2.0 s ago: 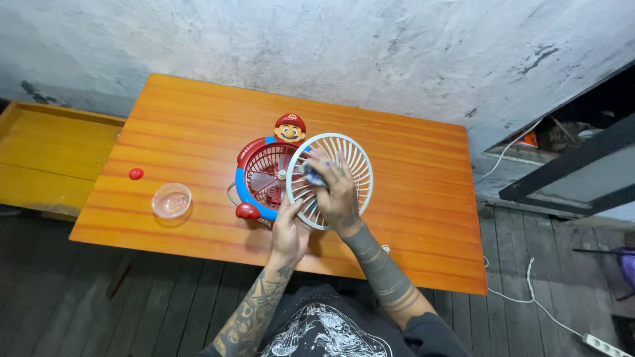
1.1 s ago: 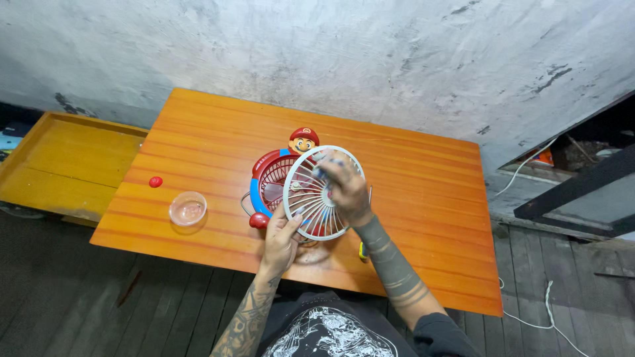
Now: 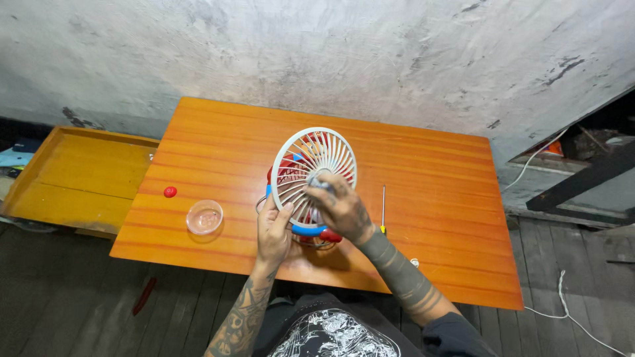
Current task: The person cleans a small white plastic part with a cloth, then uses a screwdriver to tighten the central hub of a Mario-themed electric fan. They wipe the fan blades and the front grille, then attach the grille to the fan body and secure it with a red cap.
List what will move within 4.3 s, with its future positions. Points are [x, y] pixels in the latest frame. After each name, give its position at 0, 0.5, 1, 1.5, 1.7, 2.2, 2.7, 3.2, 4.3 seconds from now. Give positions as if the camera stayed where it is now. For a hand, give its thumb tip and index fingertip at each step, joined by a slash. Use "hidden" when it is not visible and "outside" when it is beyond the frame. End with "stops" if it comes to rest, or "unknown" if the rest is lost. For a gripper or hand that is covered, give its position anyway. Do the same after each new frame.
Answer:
white round fan grille: [314, 178] [298, 177] [307, 174] [314, 156] [316, 139] [339, 157] [312, 180] [316, 193] [356, 202]
blue and white checked cloth: [317, 185] [318, 191] [334, 149] [306, 154] [339, 144] [362, 185] [385, 191] [343, 162] [380, 157]
left hand: [289, 204]/[293, 182] [273, 204]/[275, 181] [281, 200]/[285, 179] [302, 189]/[308, 170] [304, 185]/[312, 161] [290, 175]/[303, 149] [282, 169]/[299, 161] [281, 176]/[299, 172] [320, 192]/[331, 185]
right hand: [325, 196]/[318, 184] [313, 199]/[309, 185] [329, 162]/[327, 149] [311, 160]/[305, 148] [333, 146]/[335, 138] [365, 171]/[366, 163] [378, 194]/[390, 179] [347, 175]/[338, 157] [378, 170]/[377, 154]

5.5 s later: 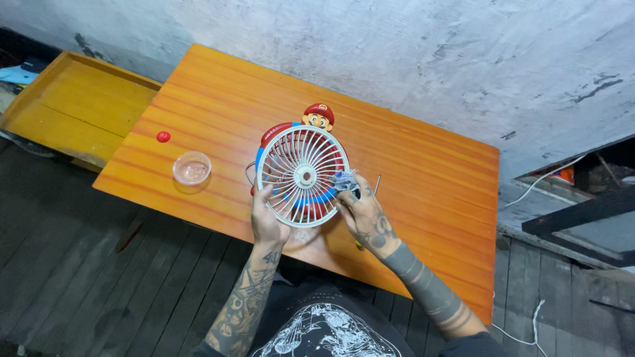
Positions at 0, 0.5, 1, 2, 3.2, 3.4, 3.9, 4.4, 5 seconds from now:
white round fan grille: [304, 177] [300, 178] [281, 170] [286, 162] [279, 154] [268, 141] [278, 145] [280, 162] [303, 169]
blue and white checked cloth: [345, 183] [286, 218] [301, 139] [292, 135] [310, 144] [286, 156] [247, 174] [282, 102] [272, 149]
left hand: [266, 186]/[273, 167] [262, 176]/[278, 163] [242, 164]/[257, 150] [258, 156]/[273, 147] [237, 138]/[257, 140] [229, 124]/[250, 120] [244, 131]/[266, 125] [253, 160]/[268, 141] [265, 189]/[276, 169]
right hand: [337, 207]/[336, 196] [300, 222]/[281, 203] [309, 138]/[299, 115] [305, 128]/[302, 111] [315, 144]/[311, 126] [282, 175]/[285, 161] [249, 191]/[243, 176] [282, 112]/[279, 94] [216, 150]/[229, 146]

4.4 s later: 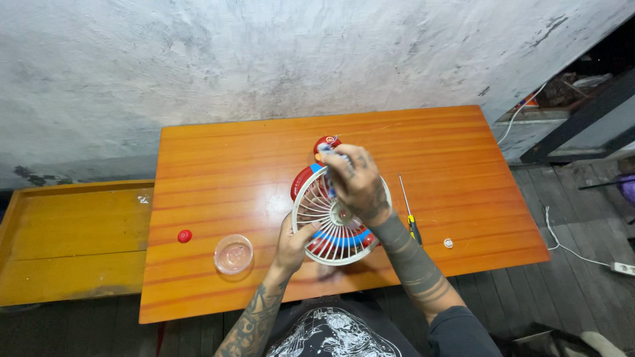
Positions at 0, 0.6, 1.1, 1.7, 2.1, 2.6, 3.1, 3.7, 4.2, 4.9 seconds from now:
white round fan grille: [340, 213] [361, 209] [342, 226] [368, 220] [395, 214] [430, 208] [447, 213] [446, 205] [409, 199] [373, 194]
blue and white checked cloth: [332, 161] [351, 211] [373, 202] [394, 193] [407, 188] [441, 183] [458, 189] [451, 184] [416, 181] [392, 172]
left hand: [316, 223]/[317, 197] [334, 244]/[335, 220] [328, 239]/[349, 215] [345, 235]/[361, 215] [374, 234]/[388, 207] [423, 219]/[421, 197] [438, 216]/[437, 194] [436, 209]/[437, 187] [402, 204]/[408, 182] [355, 207]/[361, 186]
right hand: [333, 169]/[329, 155] [297, 237]/[308, 227] [361, 203]/[351, 203] [351, 220]/[357, 214] [435, 157]/[411, 176] [459, 156]/[449, 171] [471, 173]/[469, 182] [468, 168]/[463, 173] [431, 167]/[431, 175] [411, 151]/[401, 163]

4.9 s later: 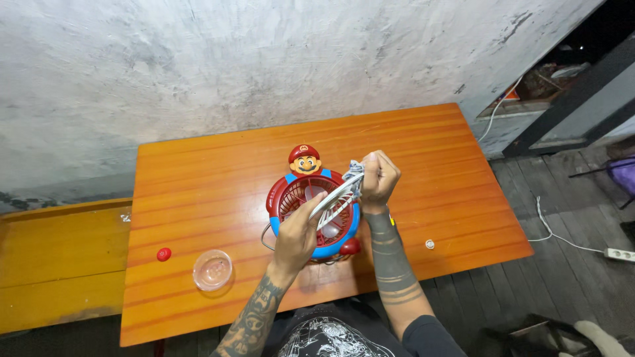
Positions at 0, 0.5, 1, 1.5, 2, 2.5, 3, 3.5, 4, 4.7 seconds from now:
white round fan grille: [335, 201] [338, 209] [335, 215] [328, 209] [324, 214] [338, 214] [334, 210] [333, 204] [327, 207] [284, 160]
blue and white checked cloth: [354, 177] [361, 187] [351, 195] [334, 189] [331, 195] [364, 191] [361, 188] [364, 185] [350, 183] [309, 238]
left hand: [319, 215]/[322, 194] [325, 216]/[329, 201] [320, 221]/[326, 199] [317, 214]/[323, 194] [327, 216]/[334, 194] [331, 228]/[339, 199] [321, 215]/[328, 198] [313, 219]/[320, 201] [306, 213]/[313, 196] [249, 192]/[251, 182]
right hand: [370, 155]/[363, 166] [379, 168]/[371, 179] [367, 176]/[365, 186] [347, 178]/[350, 185] [346, 186]/[352, 192] [382, 180]/[379, 185] [383, 164]/[370, 181] [384, 169]/[367, 179] [372, 169]/[362, 179] [314, 232]/[313, 218]

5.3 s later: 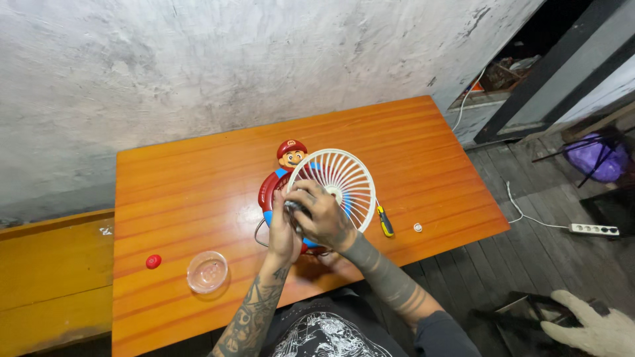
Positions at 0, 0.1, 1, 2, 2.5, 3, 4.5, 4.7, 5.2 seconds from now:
white round fan grille: [332, 195] [336, 198] [321, 204] [326, 212] [307, 200] [338, 199] [396, 204] [399, 212] [390, 199]
blue and white checked cloth: [294, 208] [291, 191] [301, 246] [284, 213] [330, 207] [364, 186] [397, 230] [391, 219] [409, 182]
left hand: [278, 195]/[297, 182] [288, 198]/[295, 182] [269, 199]/[296, 186] [269, 202]/[288, 191] [259, 204]/[274, 192] [291, 200]/[305, 186] [348, 220]/[368, 201] [362, 219]/[363, 205] [344, 211]/[356, 199]
right hand: [297, 213]/[290, 201] [298, 194]/[290, 180] [295, 234]/[288, 224] [284, 219]/[279, 206] [335, 227]/[329, 218] [373, 187]/[366, 182] [402, 240]/[402, 235] [386, 210]/[383, 204] [421, 183]/[415, 179]

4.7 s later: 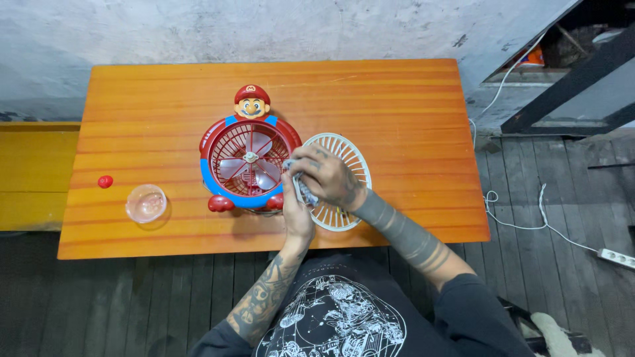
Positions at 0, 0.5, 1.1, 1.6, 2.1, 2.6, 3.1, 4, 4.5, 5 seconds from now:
white round fan grille: [333, 182] [313, 165] [320, 168] [323, 179] [317, 156] [332, 158] [333, 156] [345, 140] [353, 127] [343, 136]
blue and white checked cloth: [303, 186] [345, 152] [303, 219] [334, 144] [348, 167] [319, 165] [400, 143] [393, 142] [366, 150] [372, 145]
left hand: [287, 180]/[298, 166] [257, 167]/[276, 157] [259, 167]/[288, 161] [269, 171]/[292, 164] [257, 155]/[279, 149] [276, 154]/[295, 152] [273, 145]/[289, 149] [305, 127]/[320, 114] [331, 142]/[334, 118] [318, 150]/[323, 129]
right hand: [301, 176]/[295, 169] [358, 156]/[351, 150] [307, 219]/[300, 215] [337, 137]/[332, 130] [354, 175]/[352, 164] [337, 182]/[328, 171] [403, 140]/[401, 128] [399, 159]/[380, 146] [368, 150]/[366, 133] [370, 148]/[365, 135]

